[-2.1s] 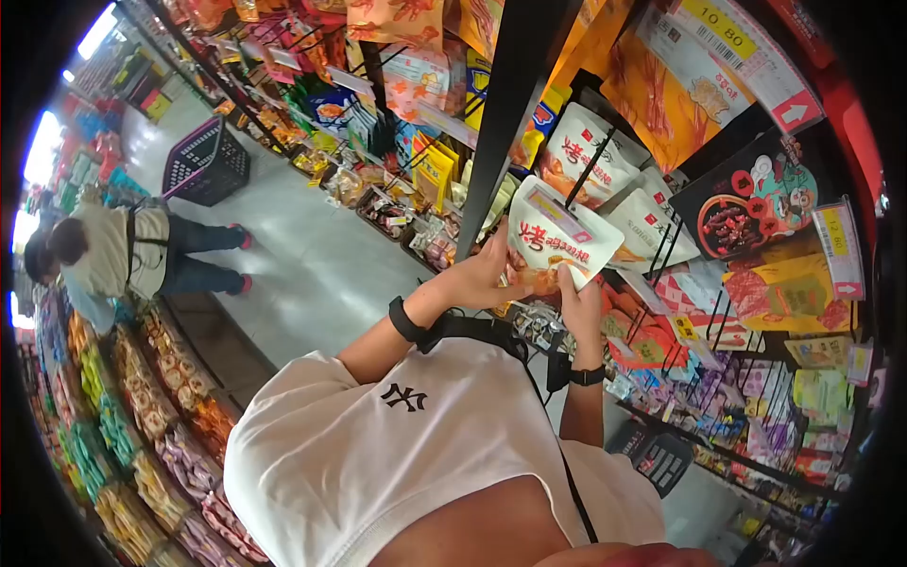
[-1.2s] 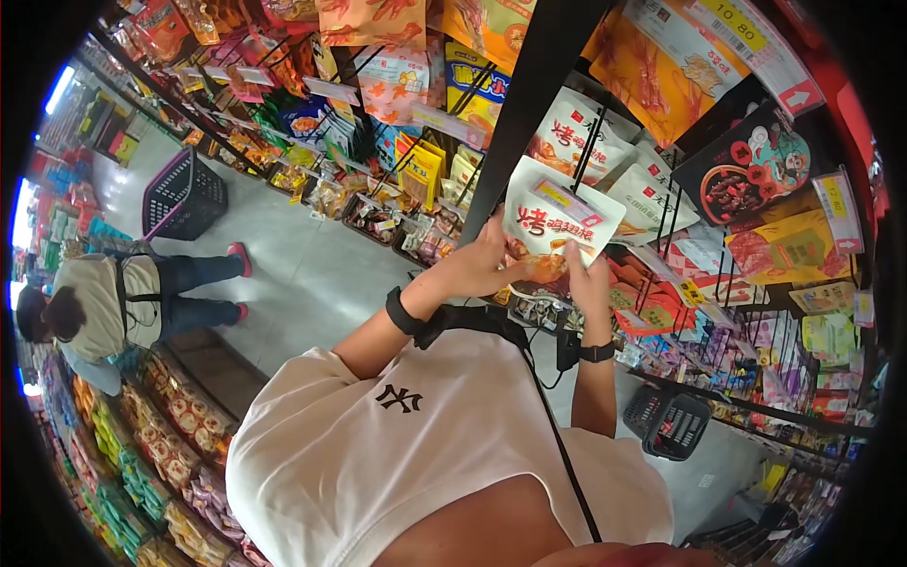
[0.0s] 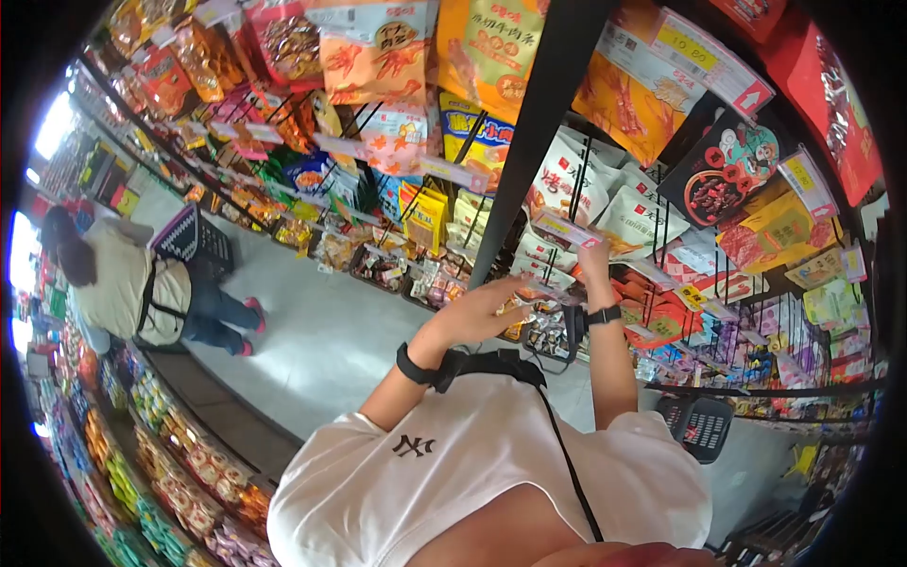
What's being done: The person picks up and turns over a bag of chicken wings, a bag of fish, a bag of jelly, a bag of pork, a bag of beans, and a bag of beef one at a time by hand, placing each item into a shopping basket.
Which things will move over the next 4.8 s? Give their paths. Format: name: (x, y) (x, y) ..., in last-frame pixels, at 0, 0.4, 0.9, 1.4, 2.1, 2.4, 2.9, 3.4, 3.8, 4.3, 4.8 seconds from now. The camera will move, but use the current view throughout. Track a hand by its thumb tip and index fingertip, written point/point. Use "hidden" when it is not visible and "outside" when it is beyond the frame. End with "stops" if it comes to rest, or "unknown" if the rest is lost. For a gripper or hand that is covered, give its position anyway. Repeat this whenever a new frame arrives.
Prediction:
left hand: (528, 313)/(527, 280) (570, 337)/(574, 318) (666, 455)/(670, 452) (698, 514)/(694, 518) (736, 526)/(744, 514) (748, 536)/(752, 524) (774, 514)/(775, 508) (795, 489)/(790, 493) (792, 488)/(789, 493) (778, 497)/(774, 503) (718, 489)/(715, 498)
right hand: (578, 223)/(578, 232) (632, 327)/(627, 320) (689, 506)/(687, 499) (657, 560)/(657, 555) outside/(695, 564) outside (748, 547)/(747, 545) (776, 505)/(774, 501) (785, 480)/(783, 477) (782, 458)/(779, 457) (691, 448)/(686, 446)

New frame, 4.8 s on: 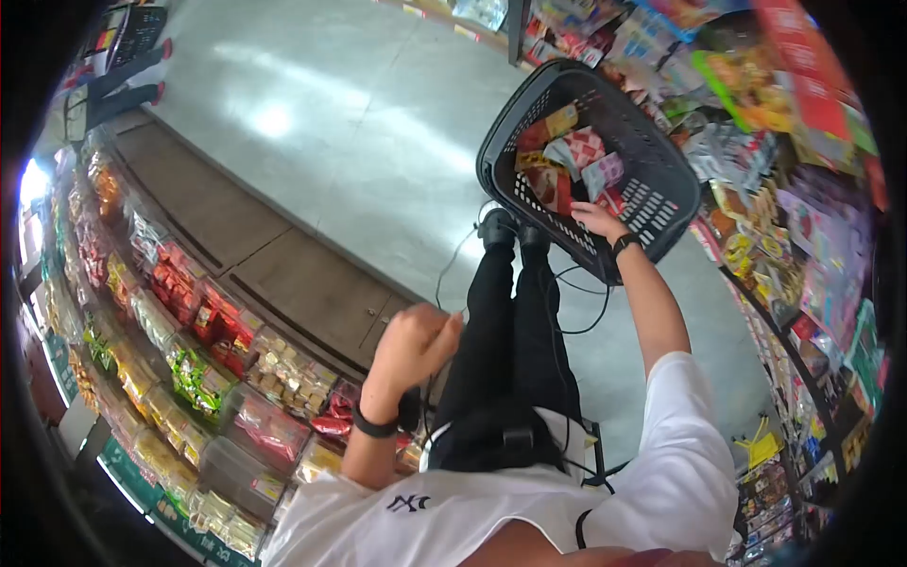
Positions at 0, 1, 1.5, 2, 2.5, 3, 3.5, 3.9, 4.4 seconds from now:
cream, red and yellow fish snack bag: (548, 187) (540, 192) (533, 223) (533, 273) outside outside (145, 531) (74, 460) hidden
left hand: (459, 318)/(445, 343) (485, 328)/(479, 352) (487, 342)/(481, 360) (454, 410)/(457, 408) (398, 561)/(378, 541) (186, 545)/(186, 537) (188, 529)/(172, 502) (113, 461)/(108, 433) unknown
right hand: (569, 212)/(567, 206) (545, 213)/(545, 211) (531, 255)/(537, 246) (554, 284)/(545, 278) outside (275, 564)/(236, 520) (167, 522)/(157, 504) (83, 444)/(81, 421) unknown

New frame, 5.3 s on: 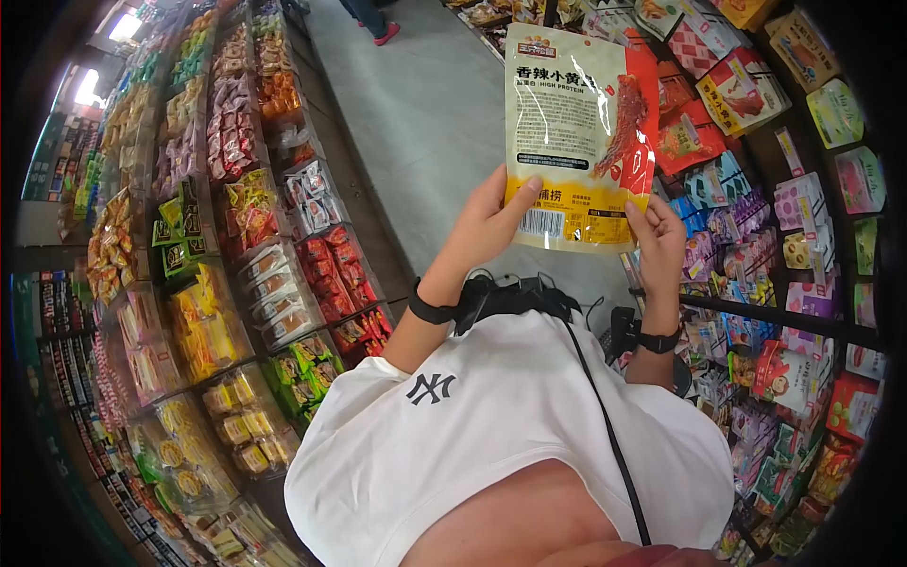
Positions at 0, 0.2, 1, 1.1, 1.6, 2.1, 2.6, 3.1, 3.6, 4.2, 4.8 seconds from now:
cream, red and yellow fish snack bag: (578, 142) (564, 126) (633, 75) (634, 75) (597, 74) (614, 126) (674, 247) (692, 162) (706, 131) (718, 108) (722, 101)
left hand: (537, 181)/(542, 172) (523, 161)/(529, 155) (604, 82)/(601, 90) (601, 82)/(600, 90) (557, 70)/(587, 66) (571, 147)/(628, 92) (636, 250)/(682, 216) (666, 144)/(684, 136) (687, 112)/(703, 109) (698, 94)/(706, 99) (699, 79)/(714, 82)
right hand: (630, 204)/(625, 191) (616, 188)/(612, 177) (661, 134)/(657, 129) (660, 132)/(658, 126) (590, 103)/(606, 96) (608, 153)/(604, 145) (673, 289)/(665, 277) (694, 191)/(689, 190) (709, 158)/(704, 161) (729, 133)/(722, 135) (735, 121)/(726, 128)

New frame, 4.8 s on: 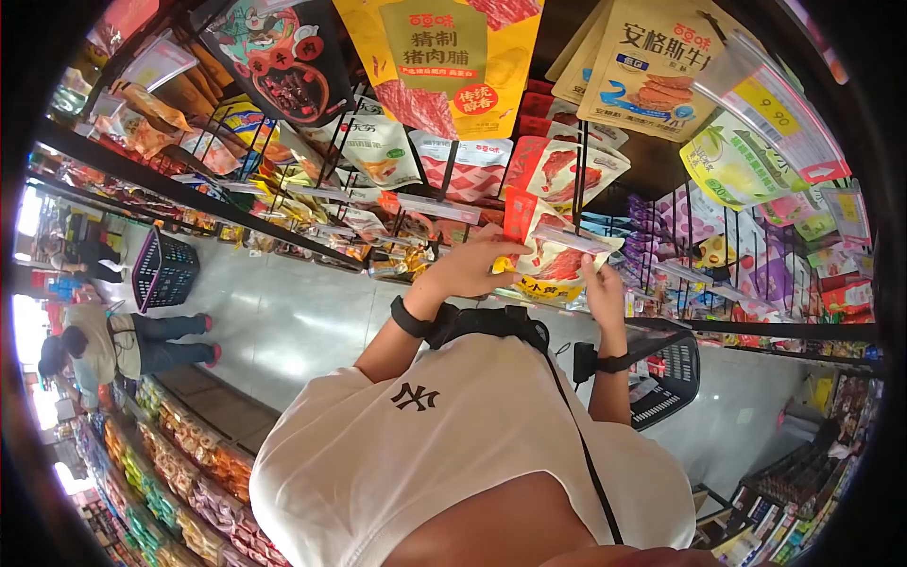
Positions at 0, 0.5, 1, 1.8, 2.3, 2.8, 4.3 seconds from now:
cream, red and yellow fish snack bag: (556, 255) (547, 252) (564, 256) (562, 261) (561, 261) (559, 259) (563, 202)
left hand: (515, 284)/(531, 251) (506, 292)/(524, 247) (521, 300)/(547, 260) (530, 280)/(536, 211) (539, 276)/(542, 207) (531, 260)/(536, 201) (597, 449)/(607, 430)
right hand: (585, 258)/(577, 265) (586, 251)/(581, 265) (599, 255)/(595, 269) (598, 243)/(590, 239) (595, 244)/(588, 242) (599, 232)/(587, 236) (641, 480)/(633, 476)

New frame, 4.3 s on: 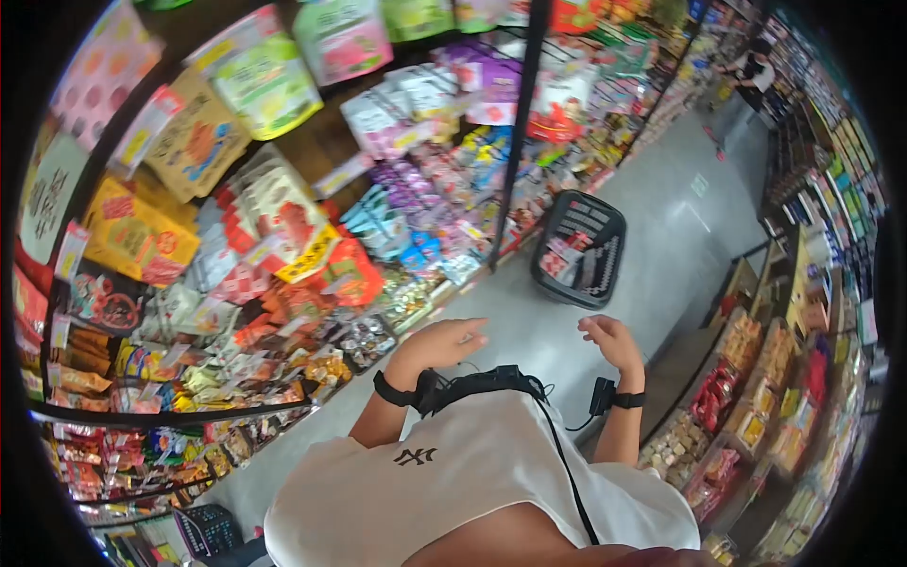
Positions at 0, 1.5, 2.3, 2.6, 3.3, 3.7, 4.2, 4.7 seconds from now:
white and red checkered pork snack bag: (558, 257) (558, 257) (558, 257) (558, 257) (592, 255) (671, 208) (722, 226) (724, 337)
left hand: (483, 343)/(485, 321) (712, 244)/(700, 245) (662, 222)/(657, 225) (639, 256)/(638, 259) (646, 242)/(634, 241) (689, 224)/(656, 199) (741, 237)/(703, 215) (756, 346)/(746, 359)
right hand: (588, 320)/(585, 325) (726, 245)/(721, 247) (637, 205)/(629, 202) (594, 263)/(592, 261) (598, 256)/(603, 256) (705, 200)/(696, 204) (760, 196)/(747, 213) (772, 318)/(744, 323)

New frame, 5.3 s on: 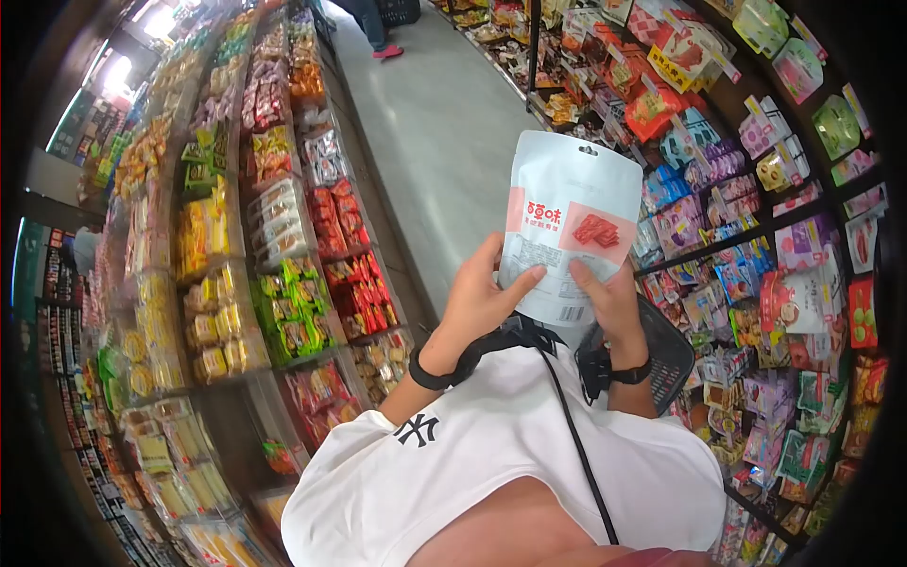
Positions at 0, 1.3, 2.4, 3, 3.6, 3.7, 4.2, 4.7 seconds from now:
white and red checkered pork snack bag: (570, 230) (583, 94) (589, 220) (591, 346) (551, 132) (529, 96) (492, 47) (592, 26)
left hand: (541, 271)/(527, 245) (535, 74)/(541, 72) (554, 200)/(589, 167) (571, 333)/(625, 293) (515, 100)/(536, 77) (491, 72)/(509, 50) (461, 38)/(468, 19) (572, 13)/outside
right hand: (575, 262)/(572, 242) (579, 91)/(583, 96) (580, 209)/(588, 196) (588, 379)/(593, 361) (530, 147)/(538, 146) (513, 103)/(522, 102) (485, 48)/(490, 54) (587, 22)/(589, 25)

